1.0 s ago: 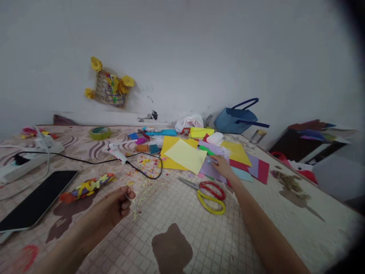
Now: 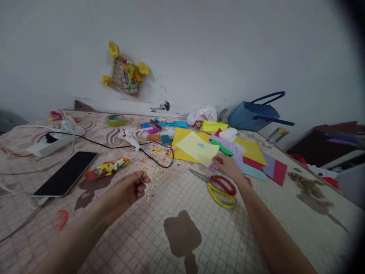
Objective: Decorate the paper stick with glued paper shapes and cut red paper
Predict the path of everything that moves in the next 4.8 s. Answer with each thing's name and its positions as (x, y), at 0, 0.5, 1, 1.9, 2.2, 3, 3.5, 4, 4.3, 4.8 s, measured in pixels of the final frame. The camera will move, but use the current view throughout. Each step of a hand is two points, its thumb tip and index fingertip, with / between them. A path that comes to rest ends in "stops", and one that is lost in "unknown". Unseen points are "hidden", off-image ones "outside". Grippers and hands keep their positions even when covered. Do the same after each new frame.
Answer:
red and yellow scissors: (217, 188) (217, 188) (217, 188) (225, 170) (223, 164) stops
thin white strip: (144, 183) (142, 182) (141, 182) (144, 182) (145, 184) (153, 194) (164, 197) (170, 202) (165, 193) (158, 185)
small light blue paper scrap: (201, 145) (188, 144) (173, 144) hidden hidden hidden hidden hidden hidden hidden
left hand: (145, 174)/(145, 177) (142, 174)/(142, 177) (142, 173)/(141, 177) (144, 175)/(143, 178) (143, 174)/(143, 178) (149, 180)/(150, 184) (162, 202)/(171, 197) (162, 200)/(169, 199) (161, 196)/(161, 199) (158, 188)/(156, 193)
right hand: (213, 159)/(213, 162) (201, 145)/(198, 144) (172, 145)/(169, 142) (229, 177)/(232, 173) (220, 162)/(223, 160) (156, 197)/(156, 205) (165, 195)/(167, 203) (167, 192)/(170, 202) (169, 193)/(167, 194) (175, 189)/(170, 185)

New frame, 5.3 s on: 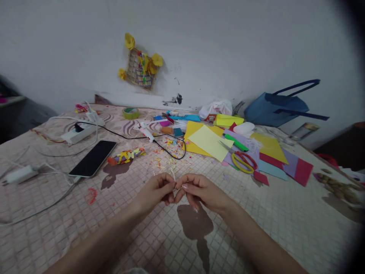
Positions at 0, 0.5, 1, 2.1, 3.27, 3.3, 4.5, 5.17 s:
thin white strip: (174, 180) (181, 187) (182, 185) (178, 191) (184, 177) (184, 177) (178, 173) (201, 161)
left hand: (179, 182)/(174, 186) (184, 193)/(180, 196) (184, 193)/(187, 196) (183, 186)/(182, 194) (178, 184)/(180, 188) (178, 184)/(179, 188) (165, 171)/(161, 179) (166, 173)/(168, 168)
right hand: (182, 185)/(179, 187) (182, 185)/(177, 183) (179, 186)/(180, 189) (181, 182)/(183, 187) (192, 171)/(193, 175) (193, 171)/(194, 175) (194, 174)/(196, 178) (214, 159)/(216, 164)

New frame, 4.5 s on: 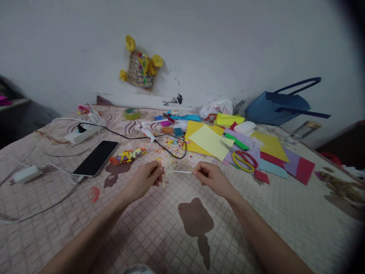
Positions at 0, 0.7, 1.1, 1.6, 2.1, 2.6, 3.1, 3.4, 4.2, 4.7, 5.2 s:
thin white strip: (179, 172) (201, 160) (206, 158) (207, 158) (202, 156) (190, 171) (176, 176) (177, 175) (184, 171) stops
left hand: (165, 169)/(162, 178) (166, 172)/(168, 167) (164, 183)/(167, 184) (173, 157)/(179, 152) (185, 149)/(186, 149) (186, 172)/(183, 177) (167, 171)/(160, 178) (166, 172)/(162, 177) (163, 166)/(165, 161) (166, 171)/(169, 166) (170, 175)/(173, 170)
right hand: (194, 173)/(197, 177) (214, 158)/(216, 162) (217, 156)/(218, 160) (218, 155)/(219, 159) (212, 158)/(214, 162) (196, 171)/(199, 175) (191, 179)/(191, 184) (192, 179)/(192, 182) (207, 168)/(204, 167) (227, 175)/(227, 174) (218, 161)/(218, 161)

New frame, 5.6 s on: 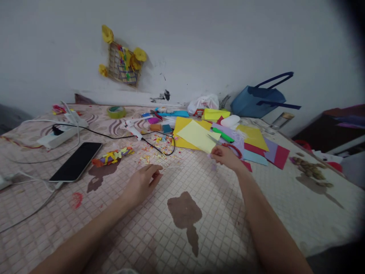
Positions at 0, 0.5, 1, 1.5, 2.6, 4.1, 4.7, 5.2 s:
small pink paper piece: hidden hidden hidden hidden hidden (200, 156) (172, 189) (172, 187)
small lilac paper scrap: (215, 168) (215, 168) (220, 166) (219, 168) hidden (167, 154) stops
left hand: (159, 175)/(163, 171) (161, 177)/(164, 172) (161, 178)/(164, 173) (161, 180)/(165, 175) (169, 187)/(172, 182) (169, 185)/(171, 187) (167, 184)/(168, 189) (170, 185)/(169, 191)
right hand: (212, 157)/(212, 156) (217, 169)/(215, 165) (221, 166)/(222, 165) (219, 171)/(220, 168) (219, 154)/(219, 153) (205, 152)/(204, 159) (172, 185)/(173, 188) (171, 186)/(172, 191)

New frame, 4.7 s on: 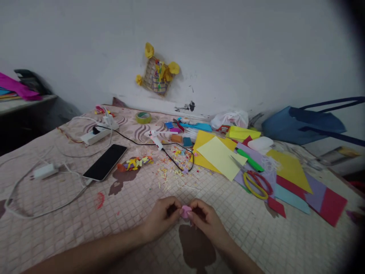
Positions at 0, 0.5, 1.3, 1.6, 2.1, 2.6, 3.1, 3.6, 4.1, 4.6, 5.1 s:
colorful decorated paper stick: (135, 163) (135, 163) (136, 162) (137, 162) (138, 161) (140, 160) (140, 161) (138, 171) stops
left hand: (183, 209)/(183, 215) (186, 211)/(183, 216) (134, 169)/(135, 158) (135, 167)/(138, 157) (142, 163)/(146, 155) (143, 162)/(145, 154) (144, 162)/(146, 153) (148, 162)/(146, 147) (170, 179)/(173, 170) (165, 187)/(165, 190) (173, 198)/(170, 201)
right hand: (188, 212)/(188, 215) (187, 213)/(187, 217) (159, 170)/(157, 171) (150, 166)/(152, 162) (151, 163)/(152, 162) (159, 155)/(160, 157) (221, 151)/(225, 152) (229, 171)/(226, 172) (223, 178)/(223, 179) (219, 179)/(220, 181) (223, 178)/(225, 182)

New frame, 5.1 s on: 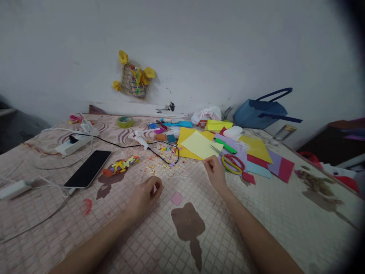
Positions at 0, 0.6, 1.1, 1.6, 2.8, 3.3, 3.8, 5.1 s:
left hand: (162, 187)/(160, 191) (167, 193)/(158, 204) (171, 200)/(170, 203) (171, 200)/(171, 205) (171, 201)/(170, 206) (170, 203)/(169, 206) (171, 203)/(166, 209) (171, 204)/(167, 208)
right hand: (204, 162)/(205, 165) (202, 164)/(203, 170) (223, 160)/(223, 160) (231, 162)/(233, 157) (225, 163)/(226, 160) (248, 159)/(246, 161) (223, 159)/(221, 157) (208, 153)/(206, 154)

